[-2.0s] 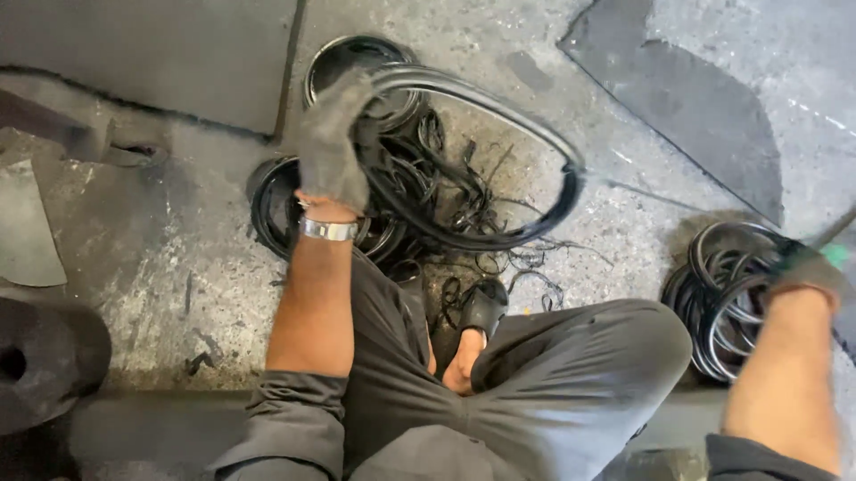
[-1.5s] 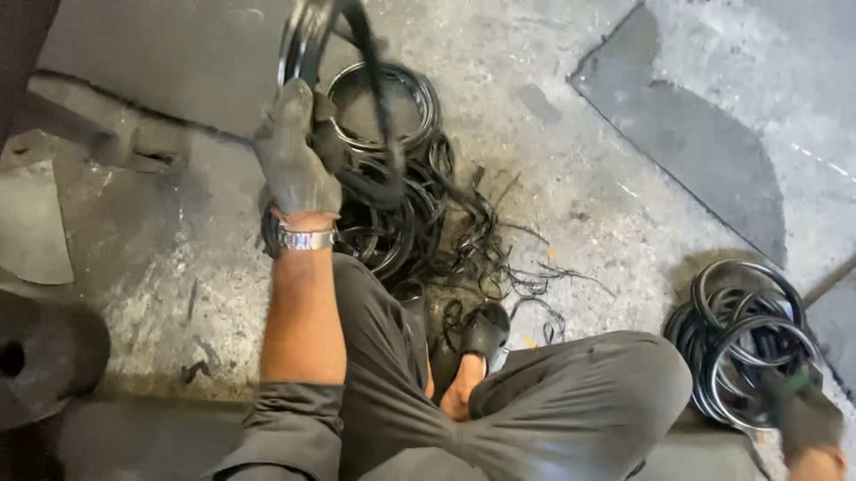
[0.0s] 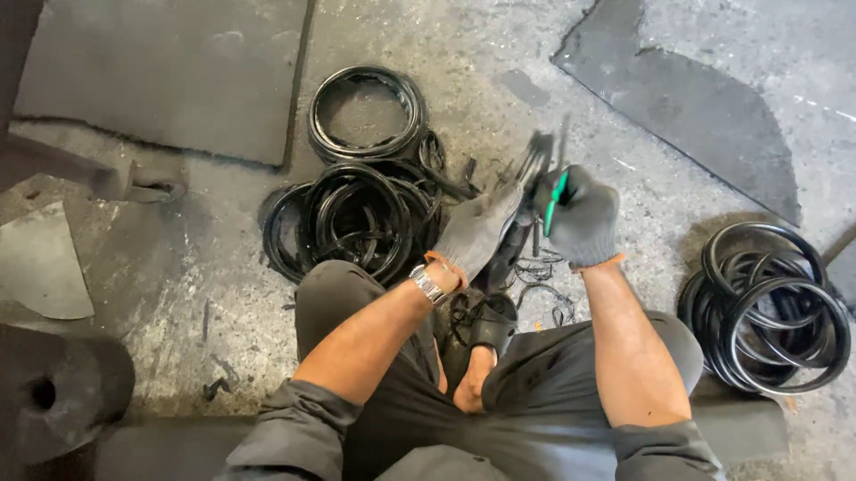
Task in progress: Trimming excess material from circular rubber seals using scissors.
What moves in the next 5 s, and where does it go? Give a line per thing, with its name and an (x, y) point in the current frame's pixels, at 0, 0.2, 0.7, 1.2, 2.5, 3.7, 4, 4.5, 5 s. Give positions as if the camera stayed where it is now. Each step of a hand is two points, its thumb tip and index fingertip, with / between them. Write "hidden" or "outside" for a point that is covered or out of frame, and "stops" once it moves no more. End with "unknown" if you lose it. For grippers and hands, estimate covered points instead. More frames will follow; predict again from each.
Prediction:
black rubber ring seal: (519, 207) (515, 225) (468, 195) (307, 142) (503, 173) (436, 176) (328, 134) (441, 187) (465, 185)
green-handled scissors: (559, 180) (665, 154) (689, 198) hidden (590, 153) (711, 213) (673, 230) (554, 162) (546, 160)
thin black rubber strip: hidden (599, 171) (610, 188) (583, 223) hidden hidden hidden hidden hidden
thin black rubber strip: hidden hidden hidden hidden (530, 207) (598, 251) (588, 258) hidden hidden
left hand: (514, 196)/(515, 216) (499, 202)/(506, 236) (377, 148)/(408, 156) (115, 191)/(171, 168) (412, 205)/(466, 222) (339, 154)/(370, 160) (192, 163)/(260, 173) (404, 194)/(414, 215) (474, 230)/(459, 226)
right hand: (550, 182)/(555, 189) (635, 148)/(629, 155) (680, 203)/(685, 219) (657, 196)/(666, 215) (548, 162)/(562, 169) (666, 225)/(676, 222) (655, 258)/(654, 246) (526, 173)/(525, 171) (509, 181)/(512, 185)

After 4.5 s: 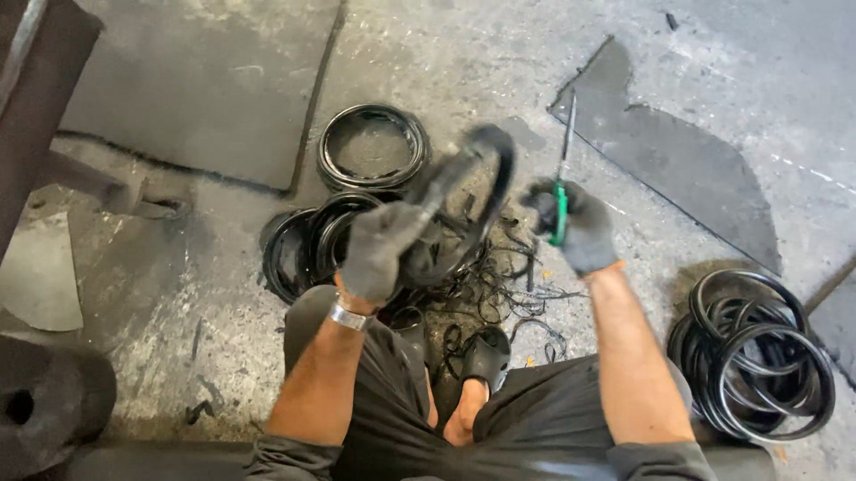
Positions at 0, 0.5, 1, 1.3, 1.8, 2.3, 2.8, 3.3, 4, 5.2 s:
black rubber ring seal: (455, 207) (477, 206) (452, 236) (362, 212) (354, 217) (396, 231) (467, 249) (463, 234) (407, 221) (359, 219)
green-handled scissors: (562, 187) (554, 185) (476, 393) (780, 336) (758, 291) (495, 251) (505, 186) (532, 241) (598, 250) hidden
left hand: (421, 213)/(429, 233) (485, 249)/(471, 244) (410, 175)/(441, 193) (315, 173)/(337, 170) (260, 171)/(279, 162) (319, 175)/(355, 166) (443, 205)/(479, 225) (444, 191)/(487, 189) (342, 170)/(383, 162) (296, 170)/(334, 162)
right hand: (535, 196)/(534, 195) (519, 204)/(521, 207) (459, 412)/(446, 389) (595, 385)/(594, 375) (751, 286)/(766, 306) (484, 273)/(471, 253) (480, 203)/(480, 205) (504, 247)/(524, 252) (575, 259)/(576, 263) unknown

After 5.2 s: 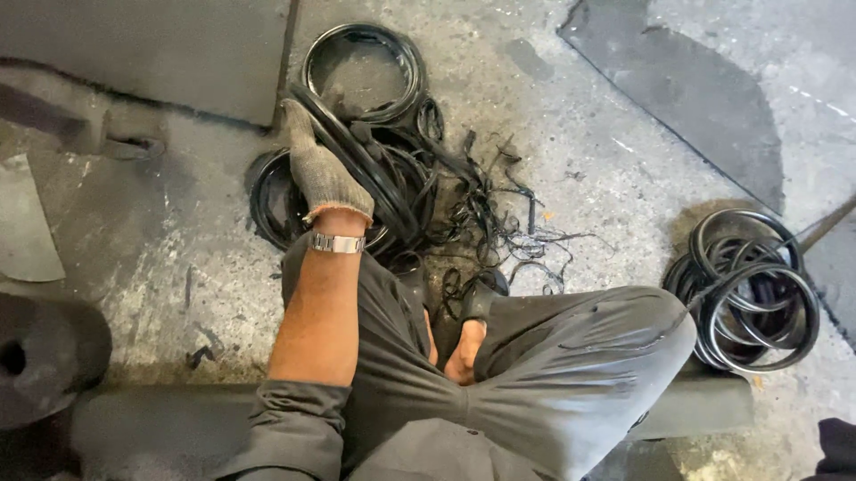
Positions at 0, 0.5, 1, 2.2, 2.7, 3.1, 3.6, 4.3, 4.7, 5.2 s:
black rubber ring seal: (358, 163) (363, 163) (391, 169) (379, 157) (377, 163) (379, 162) (392, 162) (392, 159) (395, 163) (379, 162)
green-handled scissors: hidden hidden hidden (467, 247) (462, 241) (458, 238) (456, 224) (462, 224) (474, 233) (464, 241)
left hand: (287, 102)/(330, 95) (298, 105)/(338, 112) (342, 101)/(384, 105) (337, 119)/(368, 121) (331, 120)/(366, 122) (343, 127)/(372, 128) (359, 125)/(395, 112) (368, 126)/(401, 115) (358, 123)/(389, 107) (336, 118)/(375, 112)

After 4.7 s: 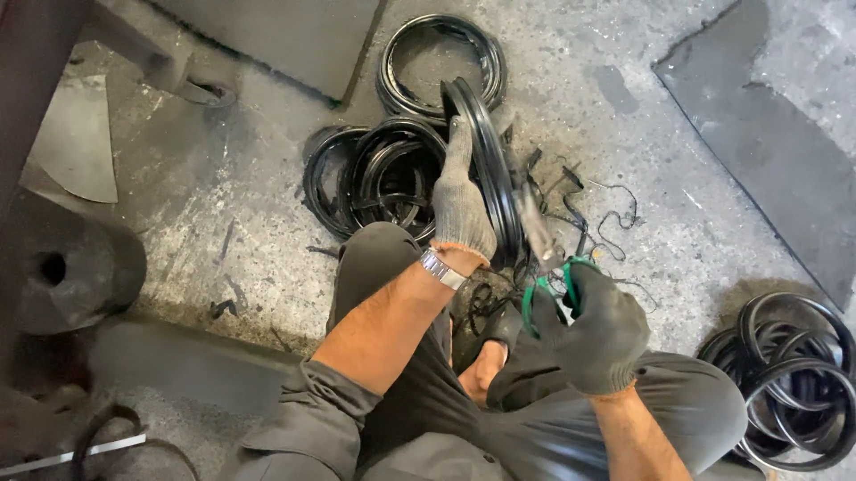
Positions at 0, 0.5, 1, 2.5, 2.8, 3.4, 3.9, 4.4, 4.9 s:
black rubber ring seal: (484, 171) (468, 167) (475, 166) (485, 167) (473, 169) (493, 170) (472, 160) (464, 162) (474, 164)
green-handled scissors: (548, 262) (532, 266) (542, 270) (547, 271) (540, 265) (566, 264) (537, 265) (534, 261) (554, 259)
left hand: (458, 123)/(493, 113) (439, 113)/(477, 114) (461, 128)/(488, 114) (467, 137)/(491, 130) (464, 137)/(481, 127) (483, 136)/(510, 125) (444, 122)/(478, 128) (450, 130)/(476, 133) (461, 130)/(481, 116)
right hand: (537, 285)/(573, 269) (521, 288)/(555, 290) (524, 290)/(556, 289) (528, 293)/(564, 281) (523, 290)/(560, 286) (557, 283)/(588, 265) (517, 291)/(557, 275) (519, 282)/(555, 287) (544, 279)/(575, 267)

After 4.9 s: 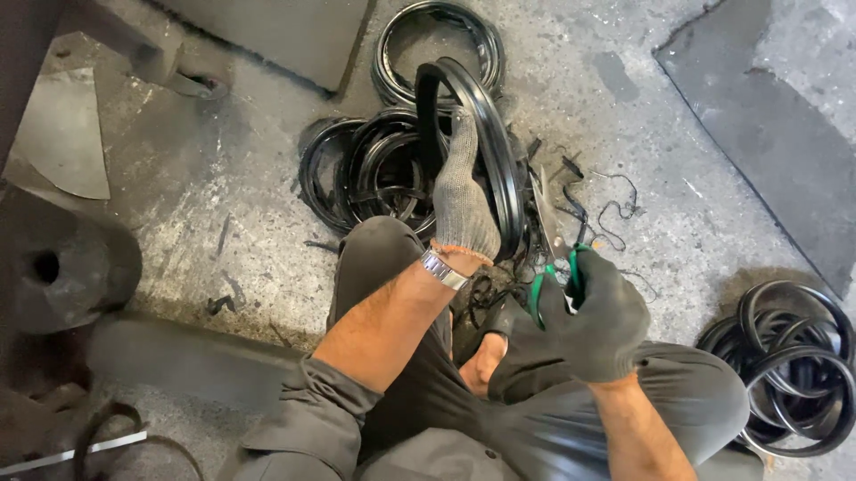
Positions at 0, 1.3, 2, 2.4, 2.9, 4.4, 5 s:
black rubber ring seal: (475, 158) (489, 166) (478, 164) (485, 160) (472, 154) (489, 171) (463, 160)
green-handled scissors: (555, 254) (559, 251) (541, 266) (565, 254) (546, 263) (548, 264) (535, 254)
left hand: (462, 124)/(482, 109) (477, 131)/(498, 117) (458, 116)/(482, 118) (472, 124)/(492, 110) (467, 121)/(489, 116) (468, 115)/(505, 118) (443, 111)/(475, 110)
right hand: (545, 274)/(576, 262) (559, 275)/(592, 257) (526, 289)/(561, 297) (559, 276)/(589, 260) (531, 286)/(566, 275) (541, 285)/(572, 275) (519, 280)/(554, 272)

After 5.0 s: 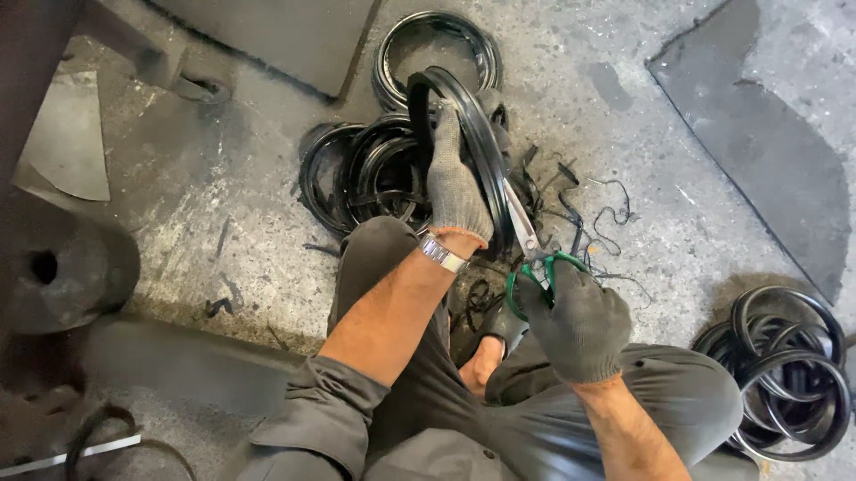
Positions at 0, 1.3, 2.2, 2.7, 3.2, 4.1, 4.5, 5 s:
black rubber ring seal: (464, 160) (523, 188) (479, 169) (455, 156) (459, 158) (493, 168) (526, 193) (529, 186)
green-handled scissors: (534, 254) (608, 233) (537, 250) (532, 256) (527, 255) (557, 247) (629, 234) (581, 247)
left hand: (445, 112)/(477, 111) (529, 171)/(554, 172) (448, 104)/(488, 113) (431, 96)/(464, 104) (430, 98)/(462, 112) (508, 147)/(529, 146) (550, 183)/(578, 183) (540, 167)/(572, 173)
right hand: (518, 279)/(553, 271) (600, 242)/(618, 241) (533, 269)/(554, 253) (515, 279)/(551, 270) (514, 278)/(544, 278) (548, 264)/(578, 256) (619, 222)/(620, 232) (563, 249)/(576, 235)

